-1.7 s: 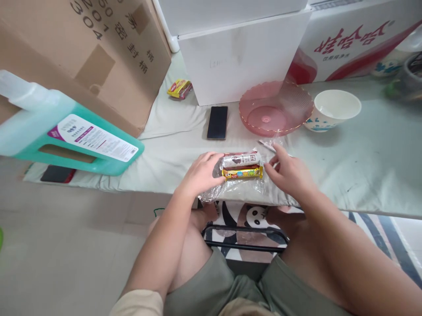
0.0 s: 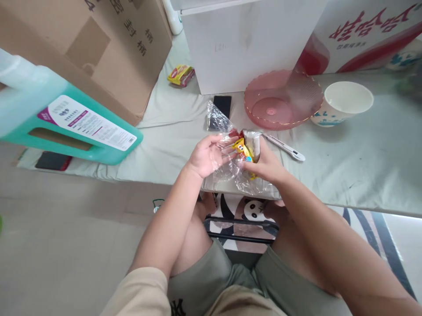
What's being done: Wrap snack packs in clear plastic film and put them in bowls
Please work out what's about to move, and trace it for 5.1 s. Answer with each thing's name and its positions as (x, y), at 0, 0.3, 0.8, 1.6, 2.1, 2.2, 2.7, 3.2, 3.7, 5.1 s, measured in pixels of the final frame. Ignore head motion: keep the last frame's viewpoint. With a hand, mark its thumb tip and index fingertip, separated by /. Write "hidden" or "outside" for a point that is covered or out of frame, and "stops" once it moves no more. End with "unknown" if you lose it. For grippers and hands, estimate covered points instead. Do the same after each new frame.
bunch of red, yellow and silver snack bars: (247, 149) (256, 147) (287, 130) (361, 111) (308, 90) (305, 96) (283, 105) (276, 112) (275, 104) (277, 105)
clear plastic film sheet: (229, 158) (219, 143) (232, 146) (247, 148) stops
left hand: (222, 137)/(226, 142) (206, 134)/(202, 142) (199, 132)/(193, 146) (209, 134)/(204, 144) (215, 133)/(209, 141) (215, 133)/(209, 142) (215, 131)/(208, 142) (214, 131)/(208, 141) (213, 131)/(208, 140) (230, 122)/(222, 131)
right hand: (239, 164)/(244, 138) (244, 152)/(249, 140) (297, 125)/(273, 128) (359, 104)/(368, 97) (283, 110)/(321, 80) (284, 111)/(322, 82) (285, 111)/(301, 88) (281, 113)/(293, 100) (288, 113)/(290, 98) (383, 79)/(385, 77)

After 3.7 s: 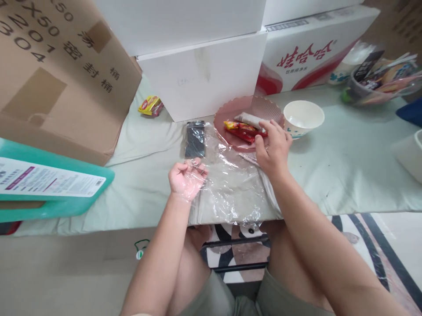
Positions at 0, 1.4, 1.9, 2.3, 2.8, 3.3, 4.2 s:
clear plastic film sheet: (226, 181) (228, 177) (214, 193) (208, 195) (221, 198) (221, 212) (224, 193)
left hand: (187, 166)/(183, 175) (204, 153)/(198, 163) (199, 177)/(196, 180) (176, 190)/(175, 194) (201, 195)/(197, 176) (180, 169)/(173, 163) (195, 202)/(197, 199)
right hand: (257, 138)/(256, 124) (330, 96)/(331, 94) (242, 190)/(232, 186) (241, 190)/(236, 178) (246, 229)/(227, 223) (273, 229)/(254, 231) (262, 204)/(254, 200)

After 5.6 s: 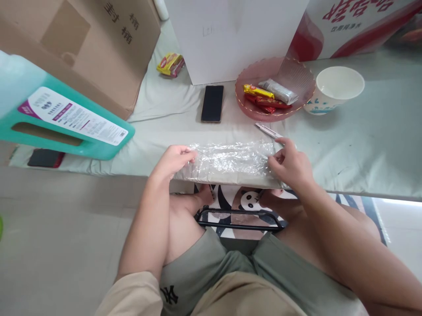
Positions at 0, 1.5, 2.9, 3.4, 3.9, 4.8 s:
clear plastic film sheet: (231, 162) (235, 174) (248, 160) (253, 151) (248, 150) (236, 143)
left hand: (197, 156)/(193, 160) (230, 174)/(241, 166) (238, 134)/(242, 138) (241, 131)/(240, 132) (240, 131)/(239, 133) (233, 137)/(230, 134)
right hand: (271, 158)/(273, 143) (249, 175)/(245, 167) (276, 144)/(283, 127) (268, 131)/(277, 112) (268, 131)/(274, 119) (252, 137)/(257, 140)

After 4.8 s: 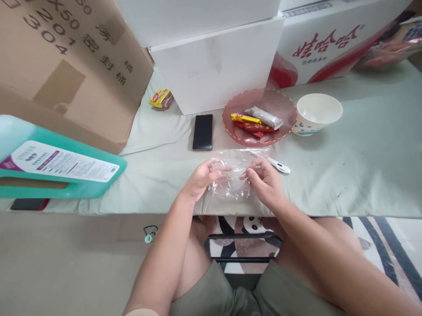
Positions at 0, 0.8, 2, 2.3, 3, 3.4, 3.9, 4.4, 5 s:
clear plastic film sheet: (230, 176) (246, 169) (241, 178) (238, 173) (243, 172) (240, 156) (288, 130) (342, 101) hidden
left hand: (226, 171)/(223, 165) (239, 166)/(238, 163) (225, 177)/(231, 164) (223, 166)/(227, 156) (246, 168)/(240, 162) (241, 158)/(227, 158) (304, 111)/(309, 115) (285, 111)/(245, 126) (169, 141)/(164, 155)
right hand: (245, 169)/(251, 171) (255, 165)/(246, 163) (252, 171)/(253, 164) (245, 185)/(242, 186) (247, 171)/(247, 167) (279, 147)/(279, 151) (306, 129)/(303, 133) (312, 135)/(313, 144) (142, 127)/(155, 137)

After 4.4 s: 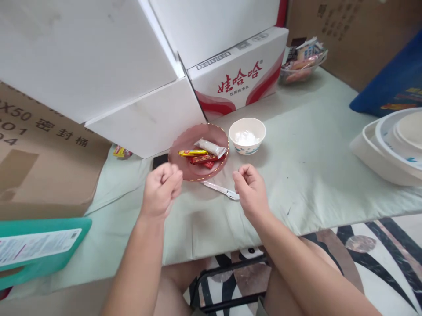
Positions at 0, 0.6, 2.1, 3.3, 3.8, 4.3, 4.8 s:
stack of white paper bowls with teal print: (109, 135) (109, 135) (84, 118) (66, 166) (165, 190) (363, 118) outside
left hand: (186, 168)/(162, 184) (119, 199)/(119, 213) (120, 202)/(128, 211) (123, 200)/(123, 211) (124, 199)/(129, 190) (334, 146)/(286, 146) outside
right hand: (231, 172)/(238, 179) (78, 203)/(94, 208) (87, 127)/(95, 126) (86, 176)/(93, 169) (182, 210)/(181, 212) (363, 172)/(388, 139) outside

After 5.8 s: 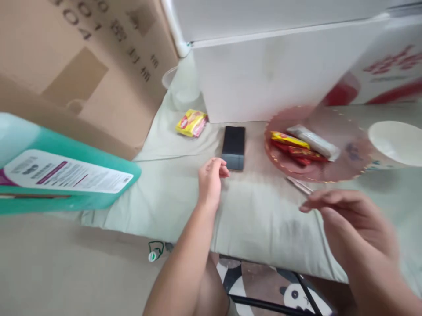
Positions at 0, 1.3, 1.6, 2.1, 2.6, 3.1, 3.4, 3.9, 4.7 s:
yellow and pink snack packs in film: (192, 123) (220, 191) (254, 203) (284, 190) (272, 201) (272, 203) (272, 203) (281, 203) (277, 199)
left hand: (221, 158)/(225, 164) (178, 152)/(176, 161) (217, 151)/(212, 159) (290, 189)/(277, 174) (270, 184)/(261, 170) (258, 217)/(250, 200) (260, 194)/(249, 203) (277, 208)/(276, 212) (265, 195)/(264, 184)
right hand: (313, 201)/(319, 199) (233, 213)/(215, 203) (265, 223)/(253, 205) (317, 183)/(292, 175) (282, 213)/(282, 188) (275, 213)/(285, 181) (287, 201)/(283, 199) (294, 194)/(285, 194) (292, 203)/(291, 195)

